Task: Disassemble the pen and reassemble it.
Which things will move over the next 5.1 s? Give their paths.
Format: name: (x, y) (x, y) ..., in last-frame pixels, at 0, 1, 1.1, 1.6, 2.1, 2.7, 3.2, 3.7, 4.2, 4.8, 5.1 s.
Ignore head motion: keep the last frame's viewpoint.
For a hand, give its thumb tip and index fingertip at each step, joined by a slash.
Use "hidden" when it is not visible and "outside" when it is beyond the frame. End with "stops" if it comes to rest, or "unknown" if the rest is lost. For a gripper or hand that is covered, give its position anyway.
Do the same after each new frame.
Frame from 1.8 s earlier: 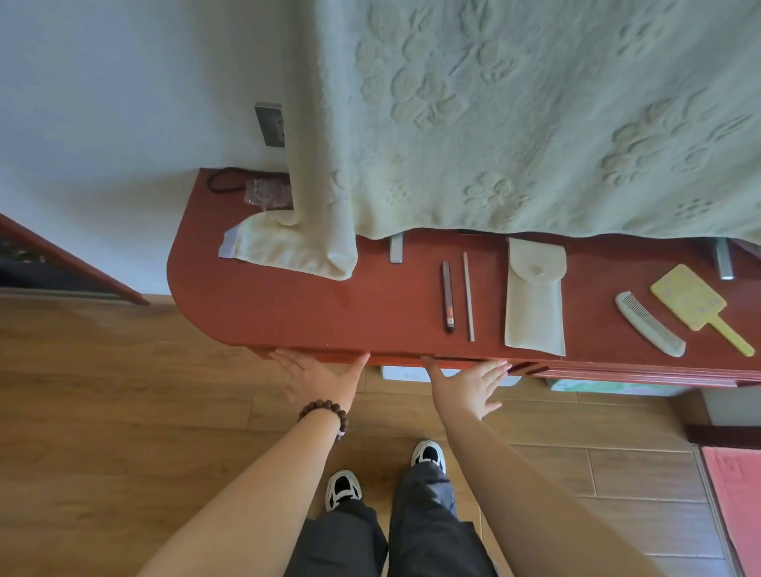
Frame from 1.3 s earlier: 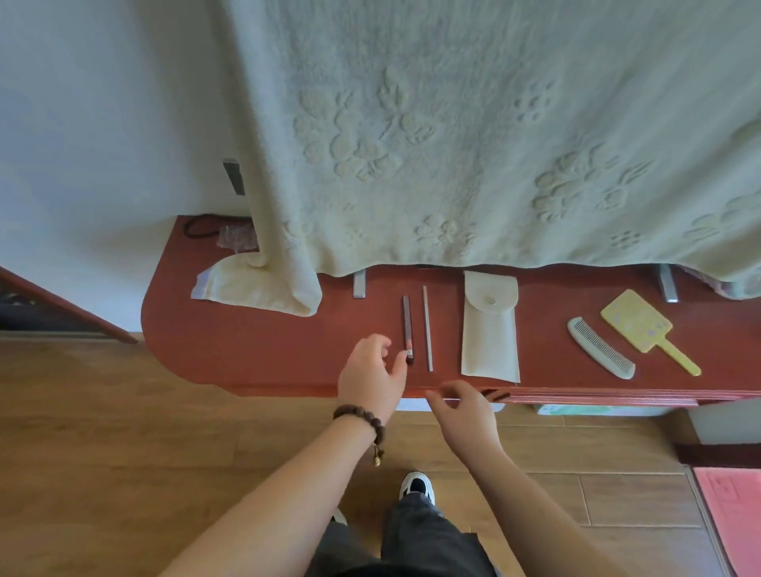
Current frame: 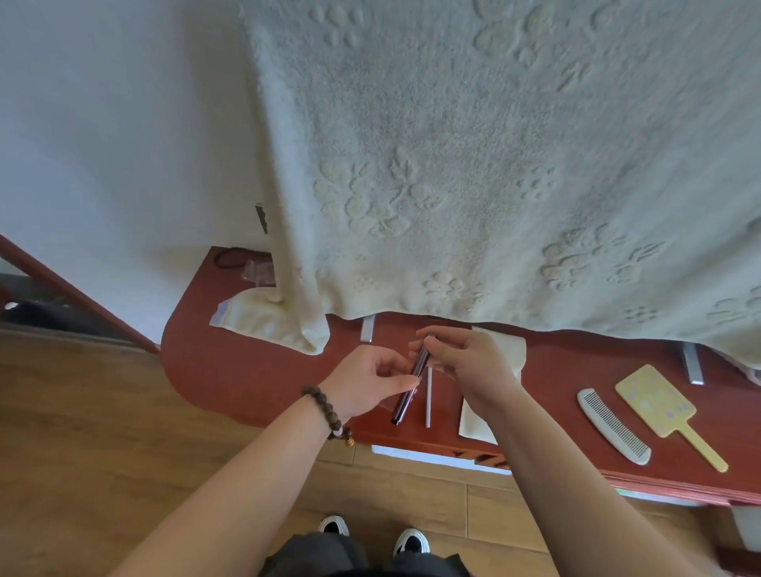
dark makeup pen: (410, 385) (375, 370) (374, 371) (379, 366) stops
short dark pen cap: (422, 356) (403, 365) (401, 373) stops
thin pale pink makeup pencil: (429, 393) (429, 393) (429, 393) (429, 393) (429, 393) (420, 375) (429, 372) (425, 390) (422, 387) (429, 374) (429, 374)
small pale pink pencil cap: (429, 346) (429, 346) (429, 346) (429, 346) (429, 346) (427, 340) (451, 332) (454, 342) (455, 363) (445, 379) (442, 379)
left hand: (417, 377)/(416, 374) (385, 365)/(374, 371) (383, 365)/(372, 365) (389, 368)/(375, 357) (384, 365)/(369, 361) (403, 363)/(397, 353) (434, 379)/(435, 378) (426, 397)/(427, 401) (430, 390)/(417, 378) (434, 381)/(420, 376) (437, 384)/(422, 379)
right hand: (427, 342)/(416, 336) (399, 356)/(402, 353) (395, 365)/(399, 359) (394, 366)/(400, 359) (417, 351)/(440, 345) (425, 362)/(429, 364) (439, 356)/(437, 353) (463, 330)/(454, 329) (455, 362)/(458, 354) (442, 374)/(446, 367) (441, 377)/(445, 370)

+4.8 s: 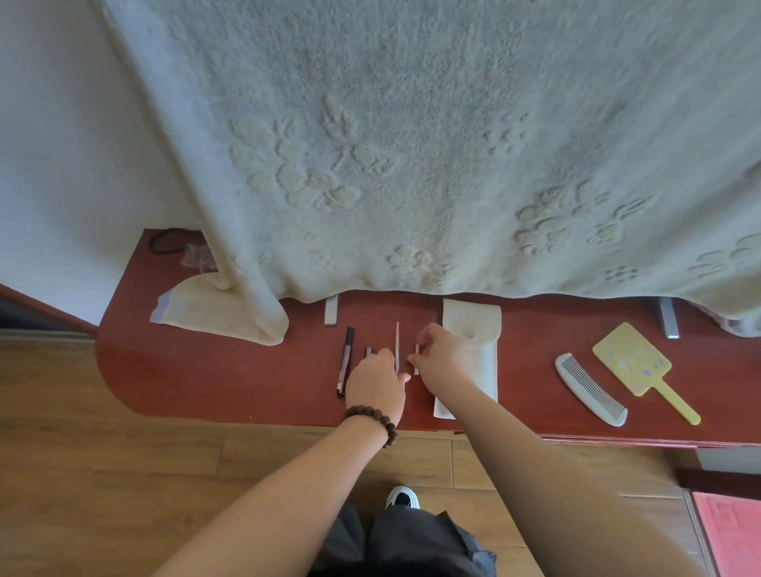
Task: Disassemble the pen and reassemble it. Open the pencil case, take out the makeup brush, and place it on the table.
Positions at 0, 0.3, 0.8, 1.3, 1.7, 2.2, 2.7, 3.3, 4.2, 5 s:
thin pale pink makeup pencil: (397, 360) (398, 360) (409, 435) stops
cream snap-flap pencil case: (476, 359) (476, 359) (476, 359) (476, 359) (458, 373) (409, 447) (415, 528) (425, 504) (458, 492) (321, 499)
wider makeup brush in clear sleeve: hidden hidden hidden hidden hidden hidden hidden hidden (517, 344) (438, 362)
left hand: (406, 363)/(391, 358) (409, 365)/(393, 361) (412, 363)/(401, 349) (414, 371)/(410, 351) (444, 372)/(415, 340) (418, 434)/(420, 387) (416, 550)/(426, 474) (444, 522)/(432, 446) (463, 497)/(455, 448) (334, 495)/(313, 467)
right hand: (414, 354)/(418, 345) (414, 357)/(418, 349) (426, 340)/(436, 332) (456, 374)/(503, 337) (458, 383)/(477, 349) (455, 392)/(432, 362) (509, 343)/(494, 339) (483, 421)/(502, 409) (502, 391)/(505, 387) (430, 366)/(446, 364)

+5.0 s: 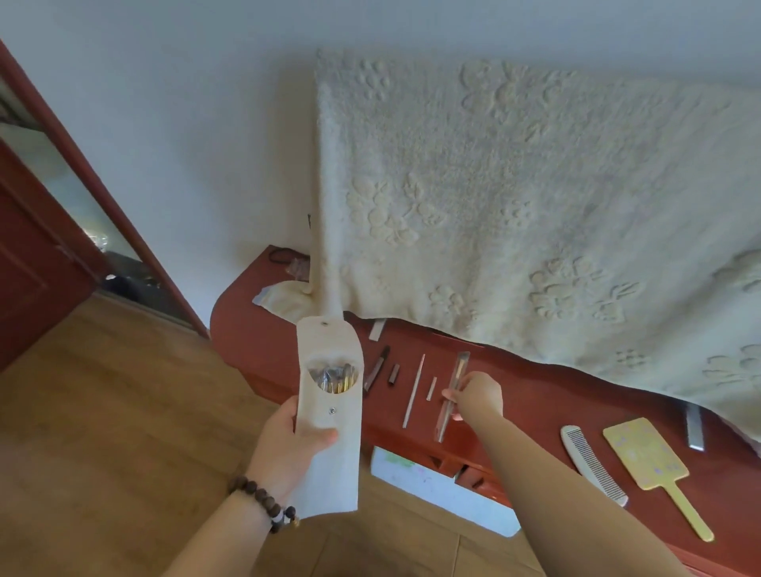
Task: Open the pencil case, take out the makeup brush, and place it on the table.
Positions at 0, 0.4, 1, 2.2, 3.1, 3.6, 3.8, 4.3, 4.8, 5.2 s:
cream snap-flap pencil case: (329, 428) (349, 428) (404, 420) (384, 428) (384, 440) (404, 431) (418, 423) (437, 420) (439, 427) (467, 422)
slimmer makeup brush in clear sleeve: hidden hidden hidden (482, 393) (472, 409) stops
left hand: (339, 433)/(331, 408) (357, 429)/(351, 402) (410, 418)/(411, 386) (391, 429)/(388, 405) (394, 441)/(390, 413) (416, 427)/(412, 397) (435, 411)/(430, 384) (448, 395)/(449, 382) (456, 402)/(452, 389) (481, 401)/(479, 383)
right hand: (443, 392)/(457, 395) (443, 367)/(466, 374) (434, 352)/(435, 351) (494, 362)/(497, 367) (481, 349)/(488, 374) (448, 322)/(446, 324) (451, 349)/(440, 345) (455, 363)/(444, 359) (470, 395)/(447, 370) (501, 398)/(481, 363)

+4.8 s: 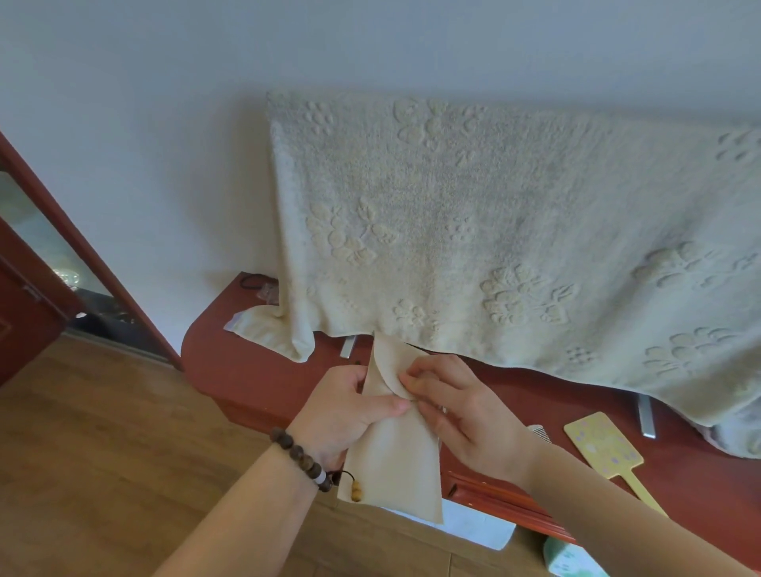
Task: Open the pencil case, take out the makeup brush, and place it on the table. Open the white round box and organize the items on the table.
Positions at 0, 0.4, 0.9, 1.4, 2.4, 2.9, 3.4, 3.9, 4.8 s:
cream snap-flap pencil case: (396, 431) (423, 424) (452, 408) (482, 419) stops
left hand: (407, 404)/(405, 393) (432, 402)/(432, 386) (464, 392)/(454, 378) (440, 421)/(426, 391) (503, 427)/(497, 410) (628, 468)/(619, 444) (708, 486)/(688, 459) outside outside
right hand: (419, 396)/(399, 375) (449, 397)/(431, 367) (463, 442)/(460, 436) (486, 441)/(493, 443) (490, 461)/(490, 416) (750, 538)/outside outside outside outside

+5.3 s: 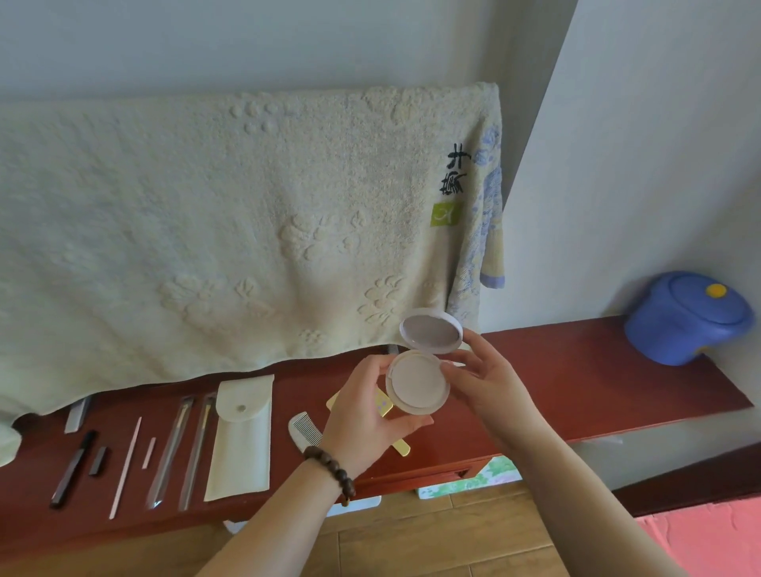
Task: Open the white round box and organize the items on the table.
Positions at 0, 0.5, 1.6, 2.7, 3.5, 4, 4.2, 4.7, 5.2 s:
white round compact box: (419, 379) (436, 397) (423, 396) (420, 395) (420, 395) (419, 396) (410, 401) (396, 402) (399, 404)
white comb: (306, 433) (306, 433) (306, 433) (308, 414) (302, 412) stops
yellow hand mirror: (378, 404) (378, 404) (378, 404) (364, 392) (341, 401) stops
left hand: (435, 419)/(404, 362) (412, 425)/(377, 386) (378, 433)/(350, 402) (329, 460)/(323, 425) (329, 472)/(311, 423) (326, 471)/(309, 425) (323, 471)/(306, 425) stops
right hand: (438, 364)/(442, 327) (451, 385)/(447, 363) (416, 420)/(437, 387) (345, 444)/(356, 407) (337, 457)/(336, 413) (406, 409)/(434, 375) (398, 415)/(420, 385) (384, 418)/(412, 390) (328, 449)/(333, 409)

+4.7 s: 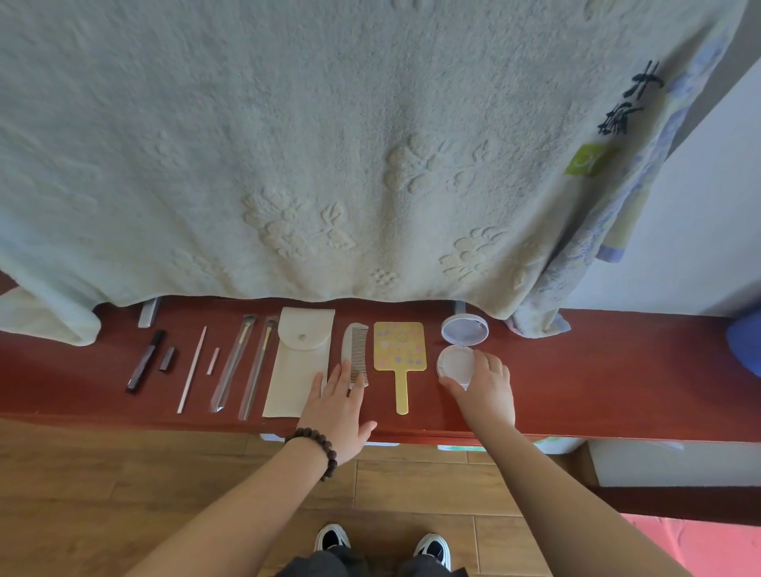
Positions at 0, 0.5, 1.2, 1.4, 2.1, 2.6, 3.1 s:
left hand: (375, 413)/(363, 365) (374, 415)/(363, 364) (263, 406)/(261, 374) (236, 407)/(243, 363) (257, 426)/(256, 376) (258, 424)/(254, 374) (255, 418)/(250, 367)
right hand: (444, 376)/(476, 354) (386, 395)/(394, 357) (298, 408)/(308, 373) (260, 408)/(278, 371) (269, 403)/(279, 366) (272, 402)/(283, 365) (275, 403)/(284, 365)

